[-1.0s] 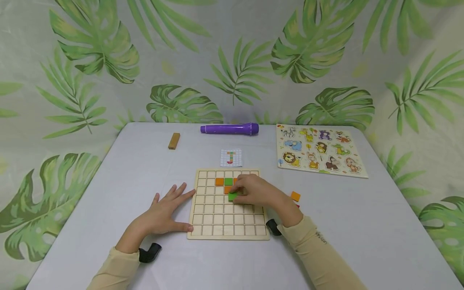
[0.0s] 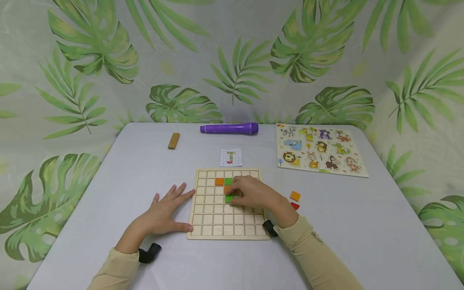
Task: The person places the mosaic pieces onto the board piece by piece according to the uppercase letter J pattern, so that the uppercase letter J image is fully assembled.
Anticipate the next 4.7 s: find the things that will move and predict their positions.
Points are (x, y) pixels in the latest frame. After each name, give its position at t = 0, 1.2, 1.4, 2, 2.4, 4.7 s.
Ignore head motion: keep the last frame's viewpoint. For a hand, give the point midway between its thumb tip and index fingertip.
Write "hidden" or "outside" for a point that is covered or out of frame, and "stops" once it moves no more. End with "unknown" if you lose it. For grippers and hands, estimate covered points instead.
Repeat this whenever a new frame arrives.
orange square tile: (295, 196) (295, 196) (295, 196) (295, 196) (295, 196) (282, 194)
right hand: (231, 200) (245, 193) (257, 191) (290, 192) (295, 194) (283, 194)

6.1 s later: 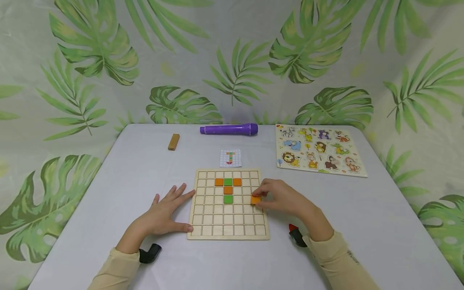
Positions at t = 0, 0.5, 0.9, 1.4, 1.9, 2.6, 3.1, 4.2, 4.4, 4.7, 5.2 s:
orange square tile: (255, 200) (248, 202) (244, 204) (238, 207) (232, 211) (229, 208) stops
right hand: (256, 201) (250, 203) (246, 206) (240, 207) (234, 211) (231, 209) (230, 209) (251, 206) (262, 205) (278, 204) (290, 210)

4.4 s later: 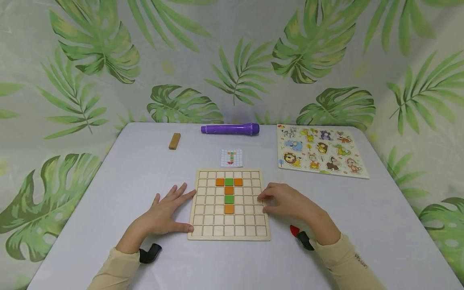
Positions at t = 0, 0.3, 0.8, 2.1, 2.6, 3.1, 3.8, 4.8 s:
red quarter-circle tile: (294, 230) (294, 230) (294, 230) (295, 225) (297, 224) (296, 223) (276, 218) (243, 214)
right hand: (263, 205) (279, 205) (291, 211) (297, 228) (297, 226) (296, 225) (277, 219) (245, 215)

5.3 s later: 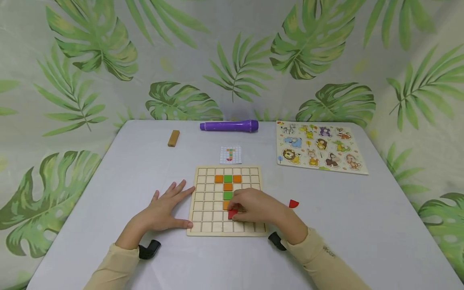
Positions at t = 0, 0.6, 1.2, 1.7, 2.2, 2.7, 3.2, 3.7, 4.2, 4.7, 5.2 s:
red quarter-circle tile: (294, 204) (294, 204) (294, 204) (294, 204) (294, 204) (294, 204) (294, 203) (289, 200) (288, 200) (270, 198) (244, 201)
right hand: (234, 214) (230, 217) (230, 216) (230, 214) (253, 204) (282, 199) (292, 203) (289, 202) (291, 202) (273, 200) (248, 203)

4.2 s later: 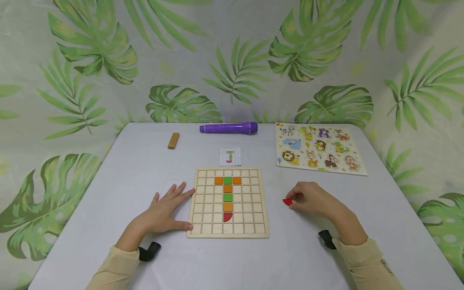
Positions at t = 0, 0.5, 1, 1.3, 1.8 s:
red quarter-circle tile: (288, 201) (269, 199) (243, 202) (230, 209) (219, 214)
right hand: (290, 204) (273, 202) (247, 204) (233, 211) (224, 216)

